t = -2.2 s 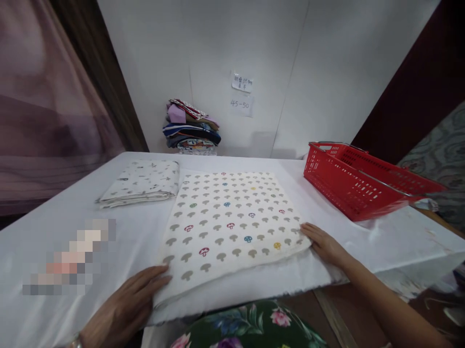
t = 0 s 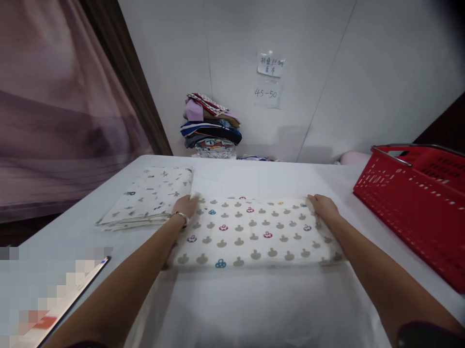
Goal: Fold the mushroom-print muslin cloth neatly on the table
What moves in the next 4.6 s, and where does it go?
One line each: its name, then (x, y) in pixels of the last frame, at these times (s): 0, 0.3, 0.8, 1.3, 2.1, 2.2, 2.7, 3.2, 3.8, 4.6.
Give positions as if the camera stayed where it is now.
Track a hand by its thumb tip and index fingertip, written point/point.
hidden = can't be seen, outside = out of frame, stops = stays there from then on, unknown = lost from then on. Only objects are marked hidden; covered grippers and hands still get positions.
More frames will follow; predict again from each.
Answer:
left hand: (196, 198)/(195, 202) (197, 198)/(193, 194) (215, 200)/(215, 194) (242, 204)/(244, 203) (243, 199)/(243, 200) (243, 198)/(243, 200) (246, 201)/(245, 201) (244, 197)/(244, 197) (259, 216)/(256, 202) (259, 214)/(255, 200)
right hand: (309, 196)/(311, 204) (311, 195)/(313, 203) (316, 194)/(313, 197) (313, 201)/(311, 204) (312, 197)/(312, 201) (312, 198)/(312, 201) (288, 201)/(284, 198) (285, 198)/(283, 197) (271, 211)/(270, 199) (355, 223)/(349, 218)

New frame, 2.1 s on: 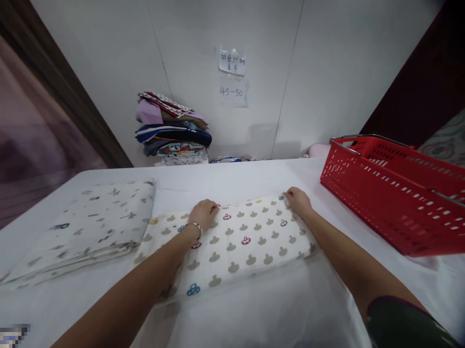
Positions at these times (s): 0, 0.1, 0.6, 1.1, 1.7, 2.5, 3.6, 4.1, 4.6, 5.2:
mushroom-print muslin cloth: (232, 240) (232, 240) (233, 242) (231, 240) (230, 242) (230, 242) (236, 241) (236, 242) (243, 255) (243, 259)
left hand: (217, 208)/(218, 209) (217, 207)/(218, 209) (220, 210)/(220, 209) (218, 206)/(218, 205) (236, 224)/(232, 209) (235, 222)/(231, 206) (139, 284)/(123, 278) (153, 274)/(140, 277) (155, 298)/(136, 291) (204, 319)/(195, 279)
right hand: (286, 194)/(287, 197) (286, 195)/(287, 198) (264, 202)/(260, 199) (261, 199)/(259, 198) (248, 216)/(246, 203) (324, 215)/(319, 210) (304, 230)/(309, 225) (306, 229)/(311, 217) (317, 240)/(325, 223) (265, 300)/(258, 263)

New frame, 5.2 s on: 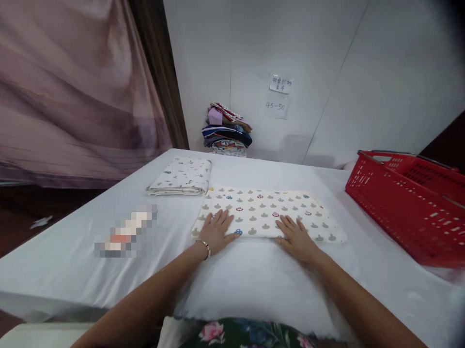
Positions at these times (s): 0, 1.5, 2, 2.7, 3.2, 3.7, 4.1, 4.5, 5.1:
mushroom-print muslin cloth: (266, 214) (264, 213) (265, 213) (268, 215) (267, 218) (266, 220) (266, 215) (252, 210) (235, 212)
left hand: (238, 233)/(233, 217) (207, 220)/(200, 212) (207, 220)/(200, 212) (221, 228)/(217, 216) (212, 190)/(211, 190) (214, 187)/(211, 189) (217, 189)/(215, 187) (227, 181)/(241, 187) (209, 189)/(219, 191)

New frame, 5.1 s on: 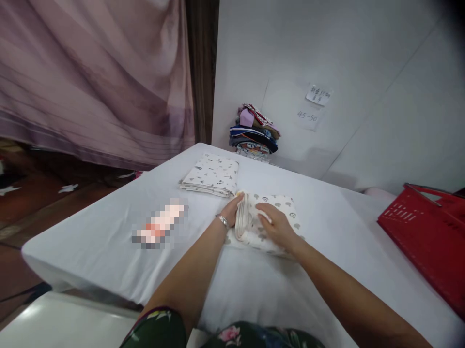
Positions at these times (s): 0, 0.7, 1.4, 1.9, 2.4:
mushroom-print muslin cloth: (265, 222) (264, 221) (276, 221) (289, 234) (279, 232)
left hand: (246, 195)/(252, 198) (236, 196)/(235, 194) (239, 202)/(238, 202) (242, 204)/(241, 202) (252, 197)/(255, 191)
right hand: (261, 216)/(254, 207) (248, 223)/(248, 211) (327, 208)/(314, 205) (380, 265)/(374, 262) (333, 222)/(327, 211)

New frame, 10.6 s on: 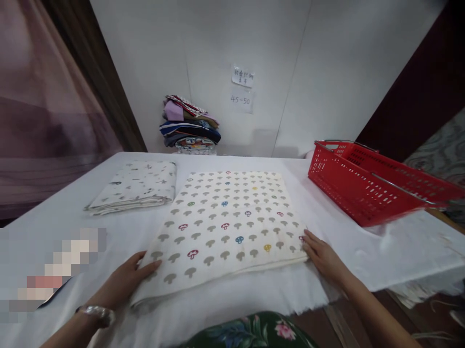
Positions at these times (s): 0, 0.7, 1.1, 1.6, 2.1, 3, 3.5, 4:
mushroom-print muslin cloth: (229, 220) (238, 221) (238, 214) (243, 208) (276, 213) (277, 211) (278, 215) (272, 216)
left hand: (157, 253)/(155, 254) (169, 249)/(170, 243) (181, 203)/(177, 210) unknown
right hand: (307, 246)/(302, 237) (153, 289)/(158, 240) (187, 261)/(176, 245) (218, 242)/(213, 228) (307, 229)/(303, 222) (320, 229)/(316, 217) (320, 212)/(317, 195) (309, 249)/(305, 230)

